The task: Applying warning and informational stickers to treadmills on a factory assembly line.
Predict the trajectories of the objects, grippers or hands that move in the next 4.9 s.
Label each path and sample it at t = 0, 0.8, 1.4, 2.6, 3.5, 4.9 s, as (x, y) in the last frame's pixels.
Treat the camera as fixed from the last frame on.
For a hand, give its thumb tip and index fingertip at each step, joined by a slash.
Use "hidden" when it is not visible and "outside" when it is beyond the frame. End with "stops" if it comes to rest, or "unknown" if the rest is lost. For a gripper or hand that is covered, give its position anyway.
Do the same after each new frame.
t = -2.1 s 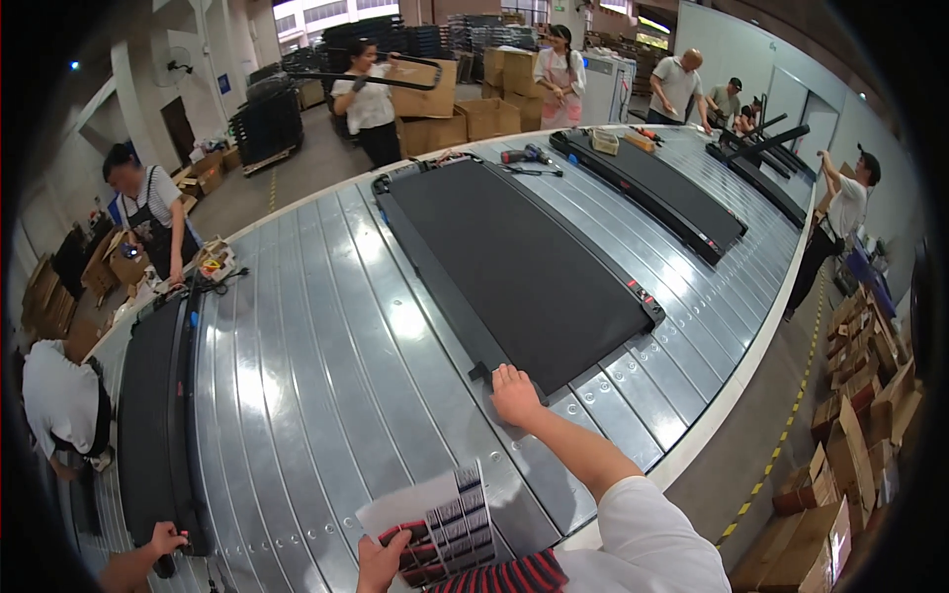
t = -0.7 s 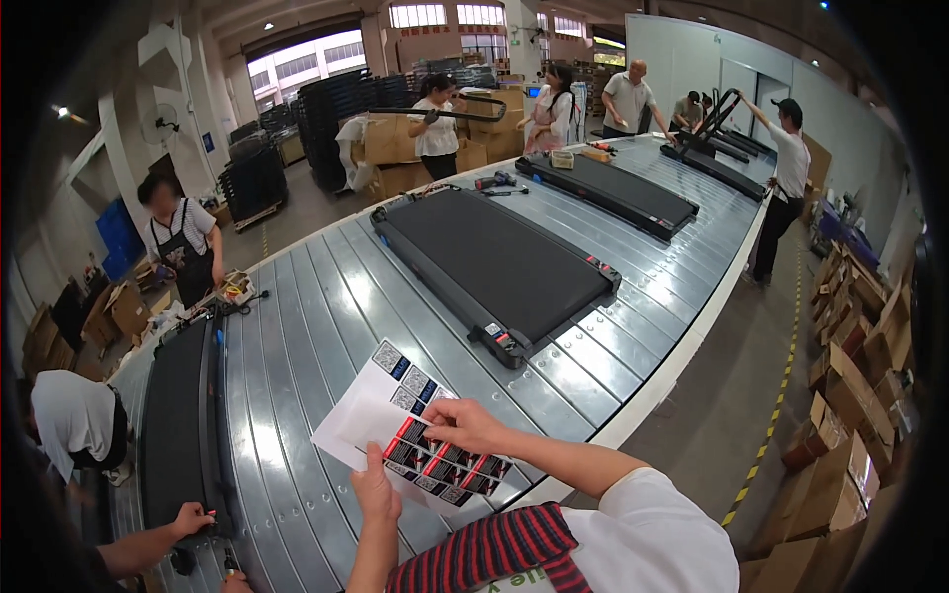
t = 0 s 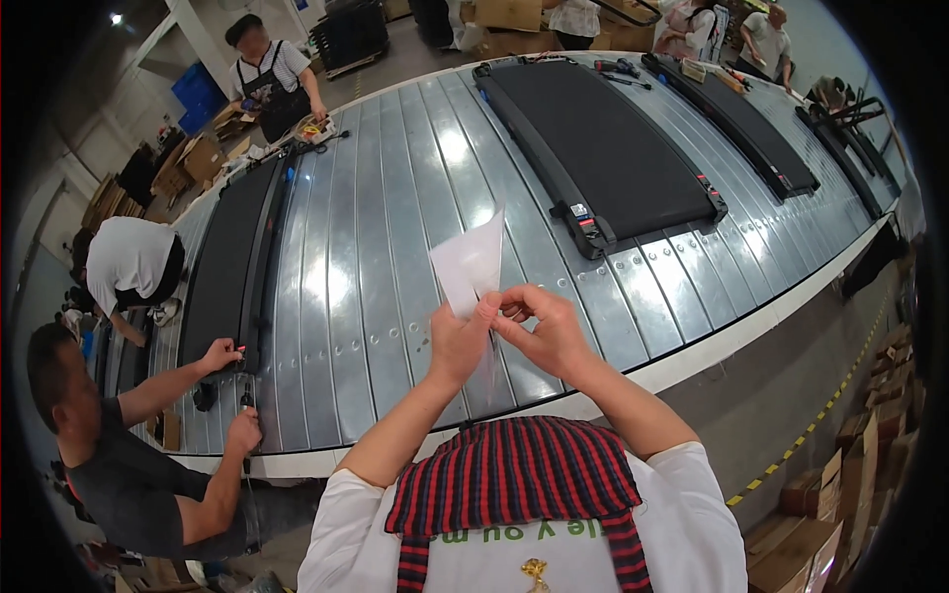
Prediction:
sticker backing sheets: (472, 289) (436, 309) (407, 317) (377, 326) (411, 316) (433, 358)
left hand: (490, 295)/(492, 293) (462, 316)/(460, 329) (433, 329)/(434, 335) (397, 343)/(396, 339) (397, 331)/(404, 329) (424, 340)/(430, 332)
right hand: (498, 319)/(501, 304) (468, 333)/(469, 330) (438, 345)/(434, 334) (410, 352)/(408, 354) (455, 350)/(449, 351) (449, 412)/(439, 408)

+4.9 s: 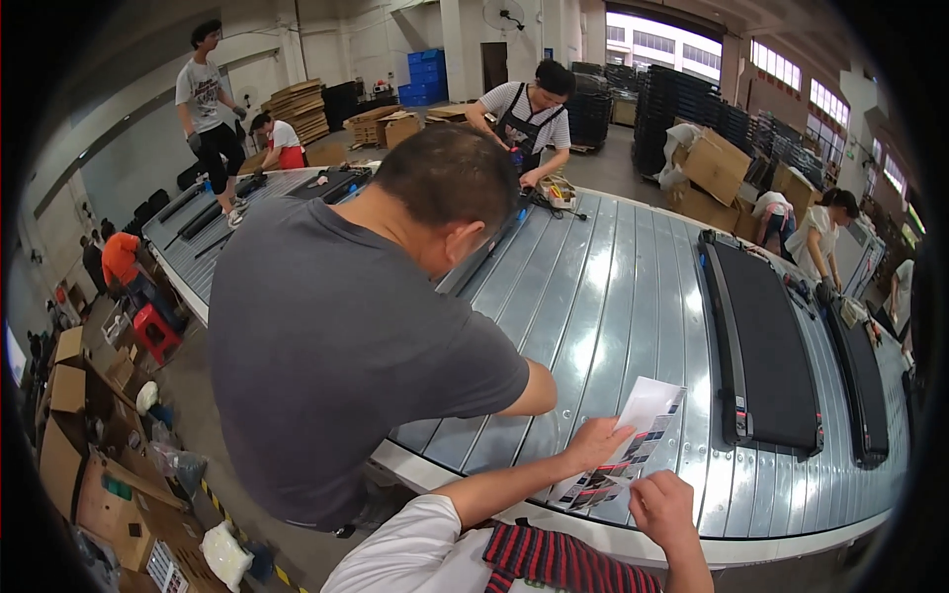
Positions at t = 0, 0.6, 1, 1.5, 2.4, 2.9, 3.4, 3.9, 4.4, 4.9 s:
sticker backing sheets: (626, 449) (585, 463) (629, 491) (676, 505) (573, 495) (536, 409) (342, 384) (378, 443) (391, 425) (327, 388)
red and black warning sticker: hidden (628, 464) (662, 473) (696, 486) (581, 470) (590, 408) hidden hidden hidden hidden
left hand: (634, 433)/(632, 429) (600, 484)/(612, 479) (604, 488)/(615, 484) (650, 503)/(664, 497) (542, 489)/(554, 478) (455, 461)/(457, 461) (563, 539)/(564, 548) (561, 540)/(545, 544) (562, 524)/(549, 532) (500, 492)/(482, 499)
right hand: (640, 493)/(642, 487) (636, 506)/(641, 469) (666, 505)/(674, 482) (698, 519)/(707, 491) (596, 502)/(598, 473) (571, 444)/(591, 426) (379, 450)/(373, 418) (396, 465)/(402, 430) (409, 451)/(413, 421) (349, 417)/(353, 388)

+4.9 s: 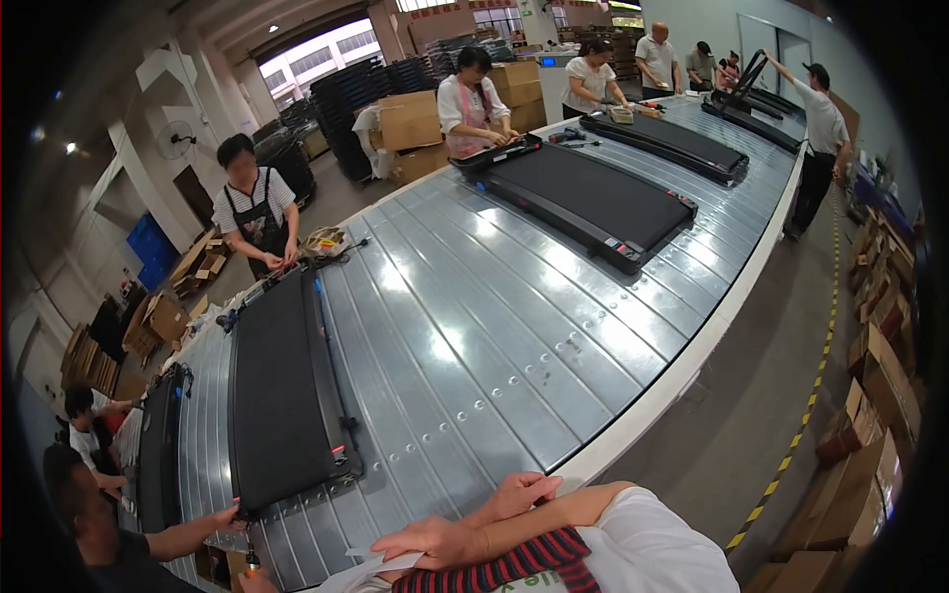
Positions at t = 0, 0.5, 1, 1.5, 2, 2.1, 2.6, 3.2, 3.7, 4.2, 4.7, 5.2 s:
sticker backing sheets: (360, 569) (289, 591) (274, 579) (288, 538) (314, 492) (318, 498) (324, 539) (329, 545) (336, 547) (348, 524) (341, 500) (346, 485)
red and black warning sticker: hidden hidden hidden (293, 506) (309, 473) (308, 484) (273, 515) (275, 521) (294, 527) (348, 452) (349, 429) (350, 430)
left hand: (558, 478)/(553, 497) (473, 541)/(471, 555) (439, 537)/(459, 553) (431, 533)/(449, 531) (359, 549)/(349, 533) (329, 539)/(305, 519) (327, 543)/(327, 533) (333, 544)/(335, 535) (336, 551)/(338, 543) (336, 532)/(339, 524) (329, 502)/(334, 499) (341, 479)/(345, 477)
right hand: (401, 568)/(376, 546) (337, 585)/(314, 567) (332, 577)/(300, 560) (335, 530)/(313, 509) (367, 498)/(330, 475) (369, 505)/(331, 485) (330, 532)/(297, 514) (331, 542)/(297, 520) (343, 549)/(318, 525) (379, 467)/(377, 454) (364, 425)/(368, 429) (363, 427)/(367, 428)

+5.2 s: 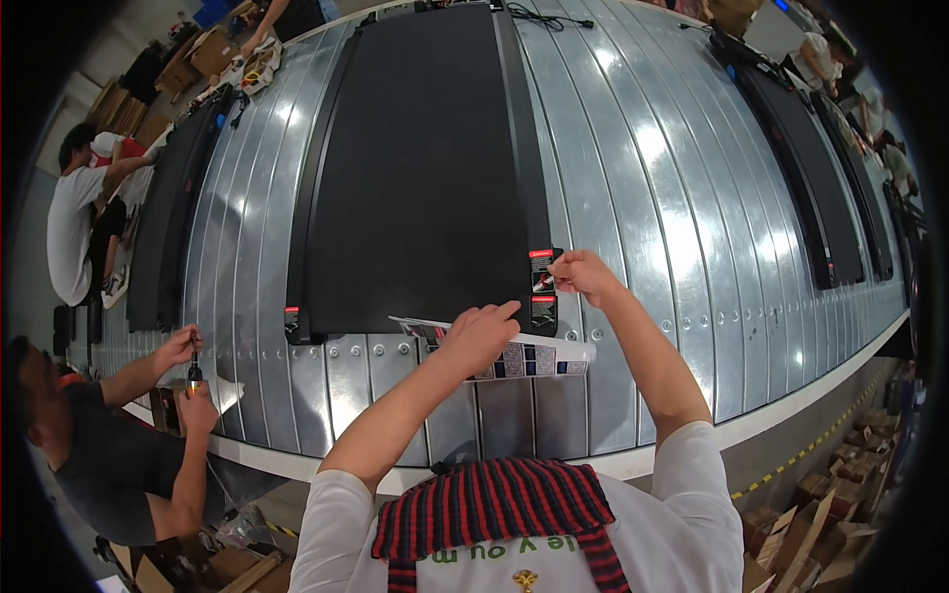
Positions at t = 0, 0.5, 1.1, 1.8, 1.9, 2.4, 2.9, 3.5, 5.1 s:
sticker backing sheets: (501, 351) (502, 353) (497, 354) (499, 354) (499, 353) (495, 348) (497, 357) (378, 342) (180, 484)
left hand: (495, 339)/(502, 336) (500, 332)/(506, 329) (506, 331)/(507, 328) (511, 326)/(514, 324) (516, 328)/(514, 324) (514, 318)/(515, 316) (510, 333)/(505, 328) (354, 358)/(364, 334) (180, 491)/(183, 481)
right hand: (548, 267)/(552, 270) (548, 270)/(553, 272) (553, 269)/(556, 273) (555, 266)/(559, 270) (556, 267)/(559, 271) (551, 270)/(578, 255) (537, 252)/(561, 268) (492, 323)/(496, 303) (184, 495)/(178, 467)

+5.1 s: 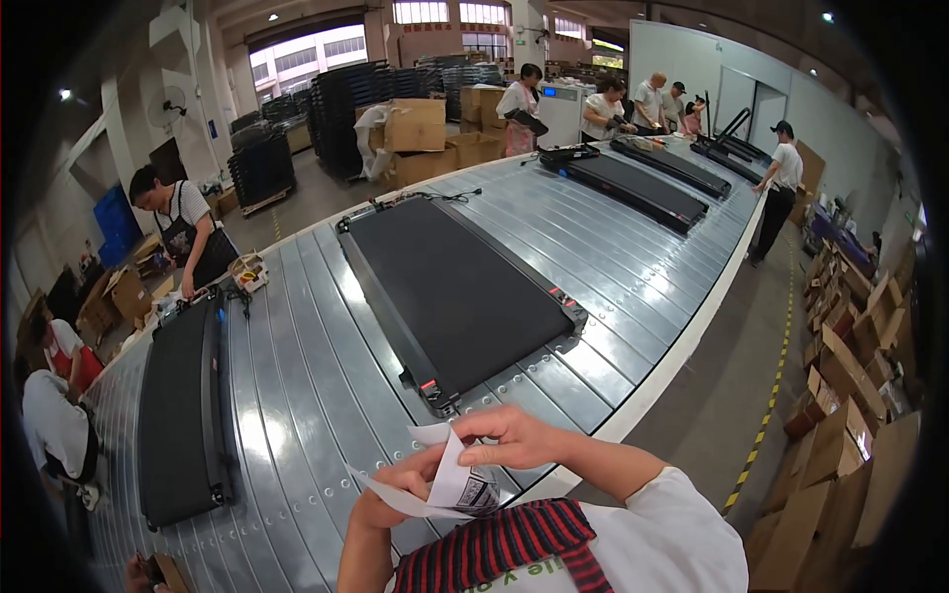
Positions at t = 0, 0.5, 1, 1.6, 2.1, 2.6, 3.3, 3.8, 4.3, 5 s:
sticker backing sheets: (437, 482) (427, 509) (405, 536) (389, 536) (387, 497) (375, 518) (388, 515) (395, 467) (437, 459) (432, 459)
left hand: (431, 506)/(424, 506) (409, 532)/(409, 531) (383, 549)/(387, 549) (361, 535)/(373, 544) (373, 519)/(374, 516) (354, 520)/(360, 533) (346, 528)/(357, 517) (383, 440)/(385, 433) (428, 434)/(427, 429) (420, 439)/(416, 437)
right hand: (465, 460)/(441, 442) (457, 470)/(441, 461) (442, 496)/(430, 488) (420, 494)/(412, 491) (418, 479)/(410, 451) (404, 494)/(395, 484) (407, 472)/(406, 477) (395, 449)/(393, 446) (438, 448)/(430, 440) (487, 392)/(488, 389)

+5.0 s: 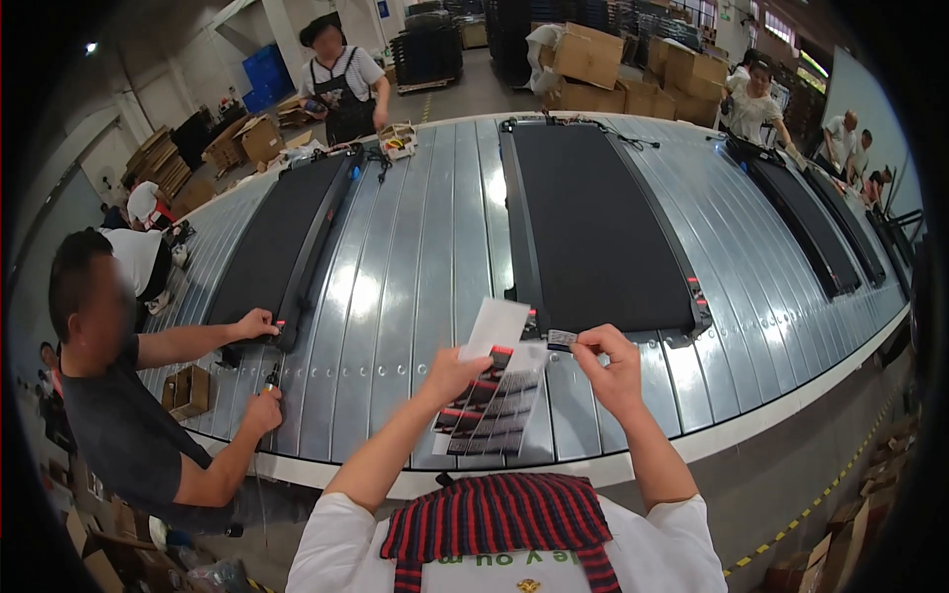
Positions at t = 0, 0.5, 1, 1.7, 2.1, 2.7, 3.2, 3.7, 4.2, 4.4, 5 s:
sticker backing sheets: (489, 385) (468, 378) (501, 361) (428, 406) (396, 430) (465, 366) (472, 360) (479, 356) (479, 351) (478, 352) (472, 363)
blue and white QR code sticker: (562, 341) (566, 297) (531, 304) stops
left hand: (488, 361)/(486, 357) (475, 374)/(475, 373) (512, 343)/(520, 338) (438, 413)/(437, 412) (412, 407)/(410, 405) (488, 352)/(493, 351) (495, 349)/(504, 344) (505, 338)/(507, 335) (509, 337)/(510, 336) (508, 338)/(508, 337) (504, 374)/(504, 374)
right hand: (576, 349)/(579, 346) (576, 295)/(578, 300) (539, 300)/(541, 305) (537, 305)/(539, 309) (537, 304)/(540, 308) (538, 305)/(541, 308) (538, 303)/(540, 307) (536, 304)/(539, 307) (538, 305)/(540, 308) (540, 306)/(540, 310) (533, 308)/(547, 290)

